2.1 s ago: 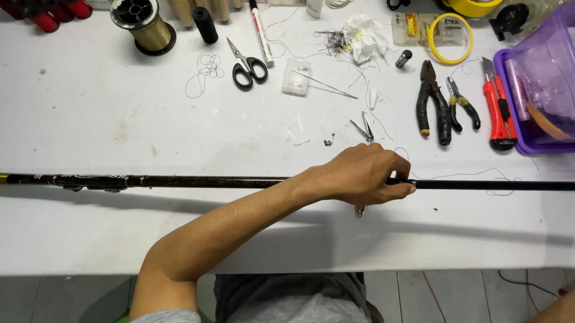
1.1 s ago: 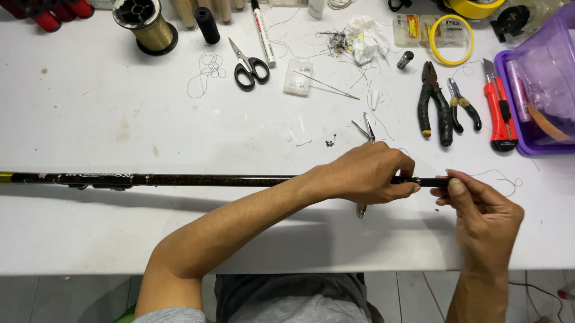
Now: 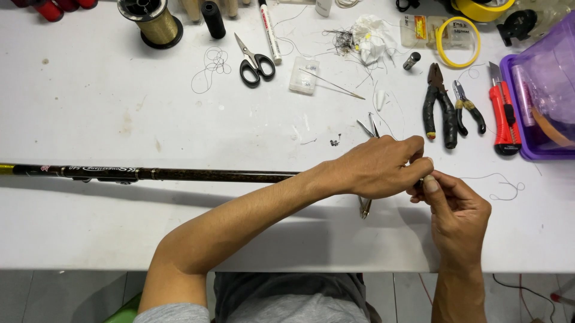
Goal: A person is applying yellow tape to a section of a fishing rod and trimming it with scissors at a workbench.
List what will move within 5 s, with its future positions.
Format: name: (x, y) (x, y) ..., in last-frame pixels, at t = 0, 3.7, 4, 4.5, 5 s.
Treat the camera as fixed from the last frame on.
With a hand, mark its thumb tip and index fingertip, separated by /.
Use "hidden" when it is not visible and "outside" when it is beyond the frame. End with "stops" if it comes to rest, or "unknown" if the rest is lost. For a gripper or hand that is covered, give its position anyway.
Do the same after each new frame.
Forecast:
dark telescopic fishing rod: (184, 175) (95, 92) (126, 162) (179, 166) (185, 176)
gold nail clipper: (365, 206) (448, 171) stops
left hand: (427, 163)/(412, 173) (249, 68)/(250, 80) (273, 154)/(247, 161) (298, 177)/(277, 179) (298, 186)/(279, 186)
right hand: (430, 180)/(424, 172) (449, 161)/(457, 164) (508, 149)/(521, 131) (486, 164)/(493, 151) (482, 178)/(488, 161)

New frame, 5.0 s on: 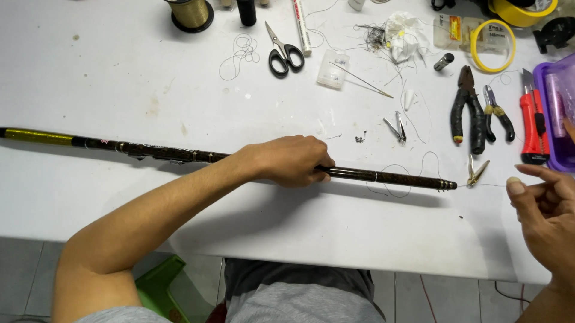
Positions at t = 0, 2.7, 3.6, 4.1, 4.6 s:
dark telescopic fishing rod: (220, 159) (217, 173) stops
small clear plastic bag: hidden hidden hidden (426, 85) (377, 121)
left hand: (326, 178)/(307, 177) (356, 130)/(364, 115) (383, 87)/(391, 73) (419, 86)/(410, 92) (348, 118)/(345, 130)

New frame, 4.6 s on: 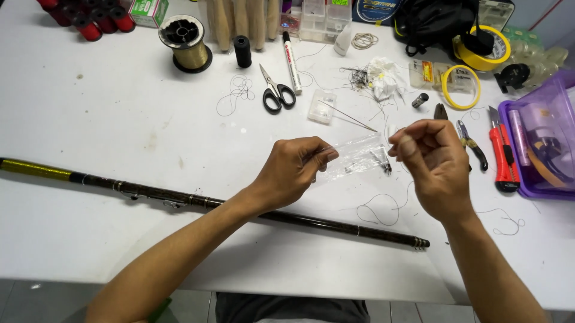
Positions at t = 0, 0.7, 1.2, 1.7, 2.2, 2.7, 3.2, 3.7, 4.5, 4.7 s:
small clear plastic bag: (359, 155) (347, 164) (345, 169) (343, 173) (328, 151) (332, 161) (335, 168) (342, 178) (334, 170) (334, 168)
bunch of tiny dark metal rod guides: (349, 168) (349, 168) (349, 168) (347, 169) (346, 170) (344, 171) (365, 155) (360, 163) (343, 163) hidden
left hand: (333, 153)/(331, 164) (331, 169)/(329, 168) (330, 171)/(330, 172) (325, 167)/(331, 168) (311, 158)/(313, 154) (315, 167)/(315, 156) (315, 173)/(317, 160) (318, 184)/(329, 165) (318, 181)/(328, 170) (316, 178)/(328, 166)
right hand: (403, 143)/(403, 135) (364, 171)/(370, 157) (365, 171)/(364, 169) (370, 175)/(360, 177) (352, 180)/(342, 169) (355, 175)/(347, 174) (373, 162)/(367, 153) (373, 169)/(360, 161) (362, 168)/(341, 157) (357, 167)/(343, 157)

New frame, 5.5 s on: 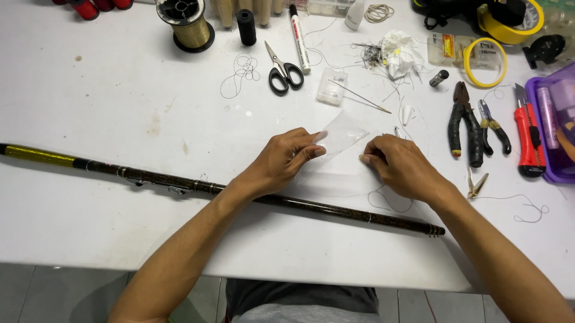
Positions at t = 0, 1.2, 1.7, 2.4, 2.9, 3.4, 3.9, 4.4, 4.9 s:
small clear plastic bag: (341, 135) (345, 148) (352, 150) (334, 176) (348, 157) (349, 115) (335, 116) (336, 115) (341, 144)
bunch of tiny dark metal rod guides: hidden hidden hidden hidden hidden hidden (333, 110) (332, 113) (340, 145)
left hand: (322, 147)/(313, 161) (329, 161)/(335, 142) (332, 160)/(333, 170) (332, 174)/(329, 192) (339, 151)/(334, 161) (360, 116)/(360, 147) (338, 123)/(351, 139) (333, 127)/(343, 144) (329, 151)/(325, 170)
right hand: (368, 157)/(368, 156) (358, 148)/(354, 121) (372, 141)/(368, 127) (346, 182)/(330, 157) (358, 152)/(362, 173) (356, 142)/(352, 140) (340, 155)/(339, 145) (337, 162)/(332, 157) (335, 174)/(333, 179)

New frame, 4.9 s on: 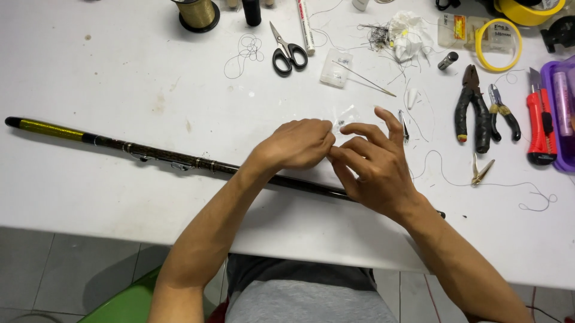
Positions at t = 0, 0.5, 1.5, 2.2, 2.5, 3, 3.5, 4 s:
small clear plastic bag: (341, 122) (340, 126) (331, 141) (349, 123) (355, 123) (352, 120) (352, 125) (360, 127)
bunch of tiny dark metal rod guides: (341, 123) (342, 125) hidden (352, 134) (358, 134) (356, 136) (355, 137) (363, 138)
left hand: (329, 129)/(325, 149) (335, 123)/(324, 138) (322, 137)/(317, 154) (352, 127)/(349, 127) (356, 125)/(353, 123) (355, 128)/(353, 129) (353, 125)/(351, 121) (355, 128)/(359, 121)
right hand: (334, 152)/(331, 155) (341, 146)/(339, 144) (331, 153)/(324, 152) (356, 127)/(355, 122) (362, 123)/(361, 119) (359, 125)/(361, 120) (359, 124)/(361, 118) (363, 122)/(366, 115)

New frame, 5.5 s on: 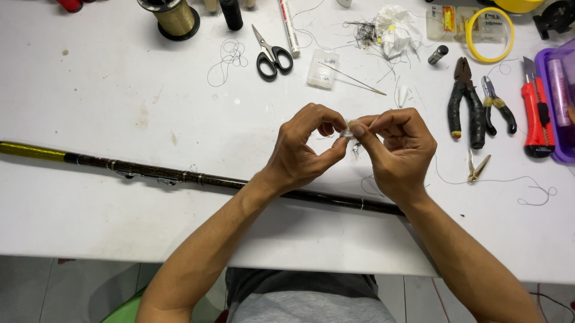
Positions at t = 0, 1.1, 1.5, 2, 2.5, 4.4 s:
small clear plastic bag: (349, 134) (348, 131) (349, 119) (345, 123) (336, 127) hidden
left hand: (347, 135)/(345, 129) (341, 128)/(346, 121) (345, 124)/(349, 111) (339, 121)/(345, 122) (334, 115)/(334, 118) (343, 138)/(338, 136)
right hand: (353, 127)/(373, 128) (353, 135)/(373, 131) (354, 129)/(364, 121) (345, 133)/(346, 119) (339, 134)/(339, 127) outside

